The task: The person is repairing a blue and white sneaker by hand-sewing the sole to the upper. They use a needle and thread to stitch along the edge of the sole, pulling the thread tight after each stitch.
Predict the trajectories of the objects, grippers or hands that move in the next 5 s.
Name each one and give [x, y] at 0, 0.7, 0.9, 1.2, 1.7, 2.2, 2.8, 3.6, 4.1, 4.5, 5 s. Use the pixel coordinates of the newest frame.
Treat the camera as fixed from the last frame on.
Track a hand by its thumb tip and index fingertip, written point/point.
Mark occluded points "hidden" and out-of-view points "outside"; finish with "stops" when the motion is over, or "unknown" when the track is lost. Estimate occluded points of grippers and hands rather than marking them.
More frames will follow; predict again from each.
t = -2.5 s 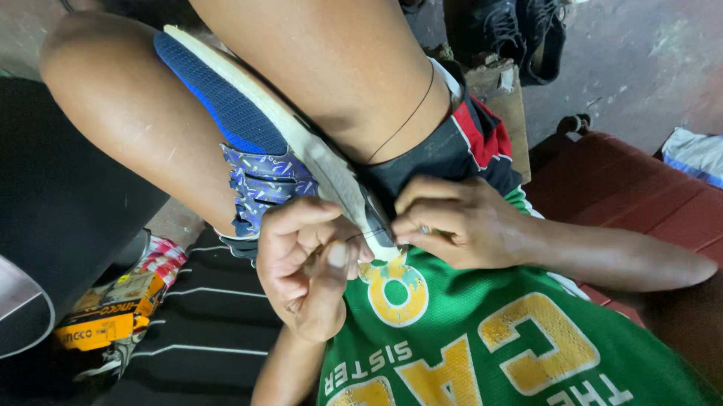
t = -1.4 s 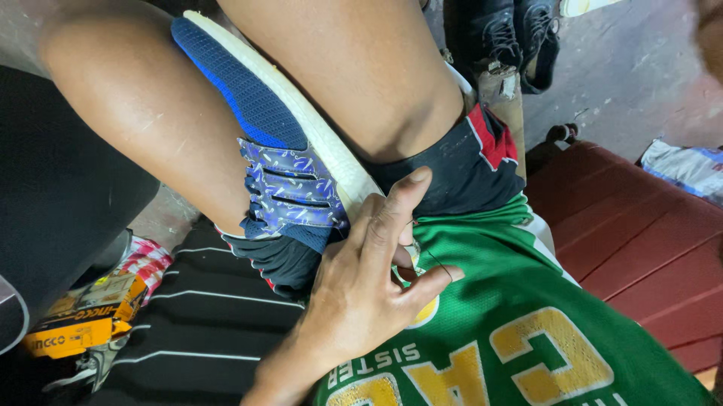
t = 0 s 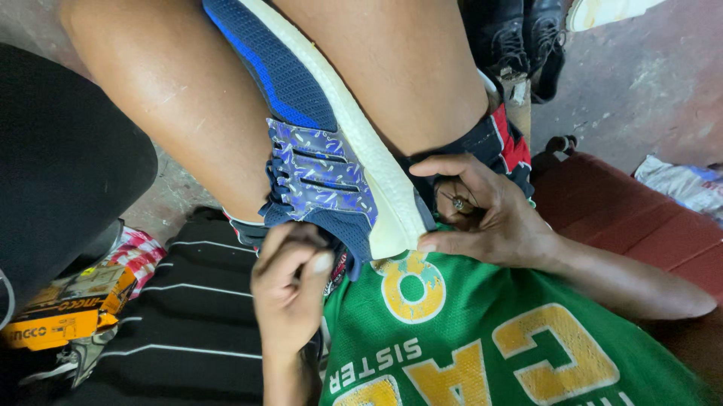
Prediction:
blue and white sneaker: [325, 138] [316, 140] [316, 137] [319, 138] [327, 136] [316, 145] [324, 143] [321, 159] [301, 155] [268, 177] [270, 173]
stitching awl needle: [459, 203] [451, 210] [447, 210] [451, 204] [459, 207] [491, 180] [541, 136] [471, 167] [437, 225] [409, 272] [396, 266]
left hand: [319, 253]/[320, 250] [290, 265]/[253, 298] [253, 266]/[231, 300] [228, 261]/[230, 253] [361, 243]/[364, 228] [340, 245]/[334, 253] [353, 250]/[359, 227] [356, 252]/[359, 249] [379, 247]/[376, 231] [333, 286]/[327, 235] [337, 280]/[332, 239]
right hand: [423, 248]/[415, 171] [413, 252]/[404, 186] [412, 250]/[403, 183] [418, 245]/[409, 176] [429, 245]/[418, 169] [451, 250]/[435, 158] [527, 158]/[519, 176] [438, 177]/[461, 195] [494, 154]/[470, 163] [456, 272]/[418, 253] [437, 270]/[397, 249]

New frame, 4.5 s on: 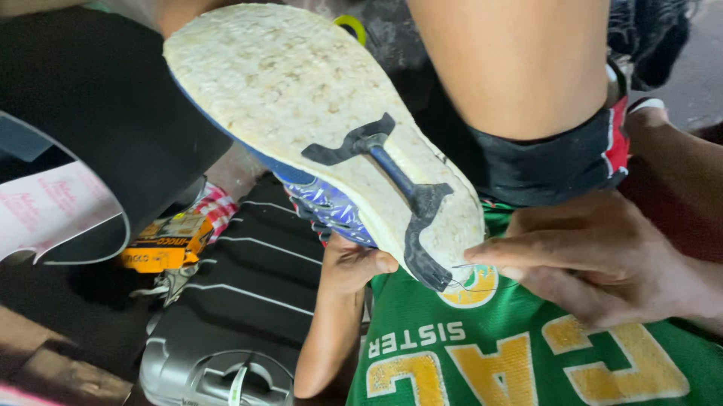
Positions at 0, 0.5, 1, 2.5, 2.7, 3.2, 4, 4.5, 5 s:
blue and white sneaker: [333, 152] [335, 148] [370, 148] [402, 133] [404, 132] [411, 129] [656, 71] outside [457, 58]
stitching awl needle: [468, 264] [454, 256] [488, 225] [499, 213] [490, 216] hidden hidden hidden hidden
left hand: [387, 265]/[385, 214] [391, 258]/[389, 217] [452, 252]/[450, 237] [444, 242]/[484, 234] [457, 248]/[480, 225] [478, 248]/[470, 222] [291, 307]/[285, 272] [308, 261]/[290, 247] [429, 284]/[417, 280]
right hand: [519, 270]/[480, 246] [498, 265]/[458, 239] [545, 238]/[501, 215] [525, 225]/[515, 212] [506, 222]/[504, 216] [519, 226]/[511, 212] [559, 205]/[544, 174] [495, 210]/[484, 181] [510, 205]/[498, 169]

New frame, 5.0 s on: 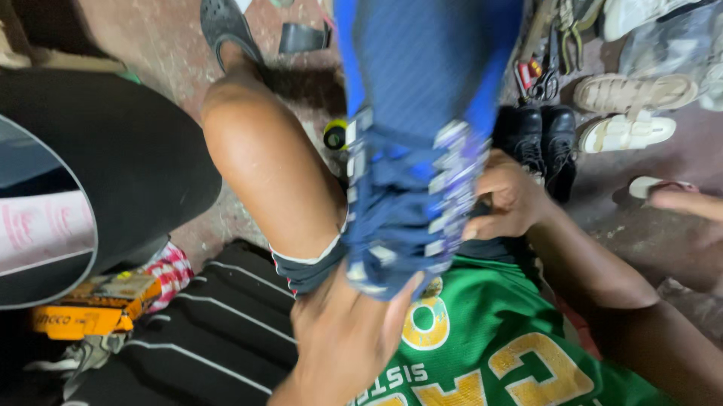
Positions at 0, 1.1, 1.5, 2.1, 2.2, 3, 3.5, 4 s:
blue and white sneaker: [416, 135] [369, 169] [375, 178] [371, 180] [372, 180] [379, 189] [371, 192] [372, 188]
stitching awl needle: hidden hidden hidden hidden hidden hidden [501, 225] [521, 230]
left hand: [396, 290]/[387, 287] [337, 276]/[345, 282] [382, 252]/[385, 269] [387, 257]/[390, 268] [385, 260]/[388, 271] [395, 269]/[392, 282] [397, 273]/[396, 271] [380, 280]/[374, 271]
right hand: [453, 237]/[444, 212] [454, 224]/[472, 218] [475, 238]/[472, 236] [482, 246]/[466, 239] [468, 249]/[468, 240] [467, 265]/[480, 242] [482, 259]/[531, 224] [495, 253]/[548, 231]

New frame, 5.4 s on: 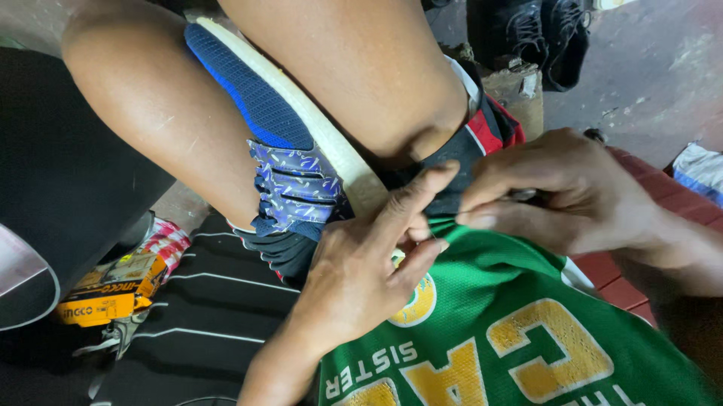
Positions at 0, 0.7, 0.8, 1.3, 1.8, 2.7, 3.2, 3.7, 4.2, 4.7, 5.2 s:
blue and white sneaker: [294, 152] [295, 153] [295, 158] [312, 158] [323, 143] [316, 153] [317, 142] [319, 147] [317, 149] [326, 163] [315, 152]
stitching awl needle: [522, 195] [506, 194] [503, 194] [492, 193] [459, 198] [443, 210] [443, 201] [475, 181] [515, 155] [446, 175] [435, 164]
black sewing thread: [443, 220] [438, 246] [437, 242] hidden hidden hidden hidden hidden hidden [405, 170] [405, 186]
left hand: [442, 248]/[440, 160] [447, 250]/[404, 141] [449, 250]/[397, 140] [302, 262]/[312, 254] [350, 247]/[344, 253] [260, 257]/[246, 288] [343, 245]/[338, 231] [345, 242]/[342, 251] [352, 249]/[354, 229] [361, 252]/[352, 264] [367, 268]/[359, 231]
right hand: [477, 221]/[470, 215] [512, 168]/[498, 139] [501, 191]/[479, 158] [484, 225]/[454, 160] [425, 250]/[416, 170] [407, 251]/[395, 179] [408, 245]/[396, 159] [454, 247]/[432, 157] [490, 173]/[493, 188] [427, 191]/[441, 205] [427, 174]/[430, 195]

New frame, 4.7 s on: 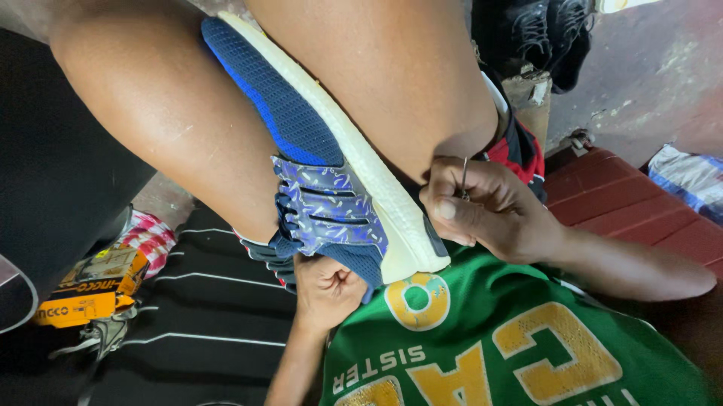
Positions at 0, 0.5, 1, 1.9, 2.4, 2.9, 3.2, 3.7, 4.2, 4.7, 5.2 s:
blue and white sneaker: [330, 167] [324, 159] [296, 166] [287, 172] [304, 164] [312, 163] [319, 163] [324, 164] [326, 162] [338, 165] [347, 159]
stitching awl needle: [463, 189] [453, 178] hidden hidden hidden [417, 249] [419, 252] [426, 229] [438, 225] [450, 221] [438, 223]
black sewing thread: [427, 186] [428, 204] hidden hidden [407, 270] [407, 270] [407, 270] hidden hidden hidden hidden
left hand: [364, 258]/[355, 271] [375, 278]/[367, 241] [369, 265]/[358, 253] [337, 285]/[346, 248] [360, 278]/[359, 226] [371, 262]/[367, 221] [372, 266]/[368, 225] [403, 271]/[396, 249] [409, 266]/[399, 235] [416, 273]/[398, 233] [419, 267]/[405, 232]
right hand: [444, 205]/[455, 219] [446, 189]/[446, 209] [490, 208]/[471, 196] [448, 285]/[395, 281] [469, 272]/[411, 258] [469, 253]/[422, 235] [463, 250]/[425, 241] [499, 246]/[433, 215] [466, 243]/[429, 215] [483, 230]/[468, 218] [470, 232]/[450, 216]

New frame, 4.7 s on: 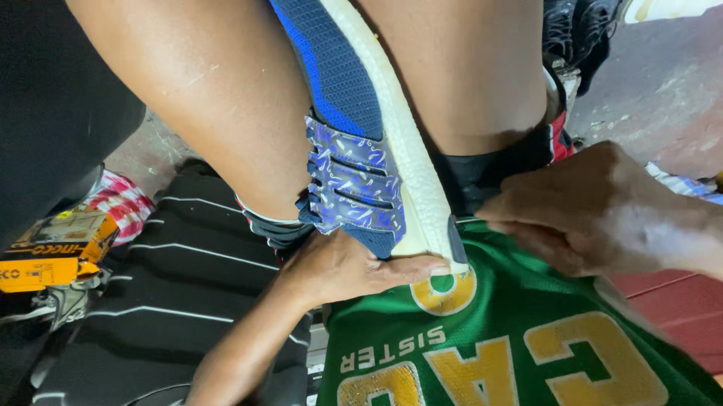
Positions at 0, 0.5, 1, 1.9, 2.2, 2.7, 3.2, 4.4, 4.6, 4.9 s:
blue and white sneaker: [367, 141] [379, 136] [385, 135] [360, 128] [359, 101] [638, 44] [566, 30] [478, 61] [440, 70] [442, 65]
stitching awl needle: [472, 219] [461, 219] [449, 221] hidden hidden hidden hidden hidden hidden hidden
left hand: [434, 269]/[415, 225] [439, 264]/[423, 225] [436, 260]/[423, 231] [449, 265]/[431, 225] [452, 255]/[422, 203] [397, 396]/[388, 387] [217, 285]/[157, 257] [521, 363]/[471, 326] [518, 337]/[490, 301] [525, 321]/[485, 305]
right hand: [506, 232]/[492, 218] [494, 233]/[478, 213] [472, 225]/[471, 223] [486, 231]/[477, 216] [483, 211]/[485, 200] [535, 218]/[516, 187] [496, 128]/[479, 79] [440, 196]/[416, 144] [441, 186]/[417, 133] [446, 183]/[419, 125]

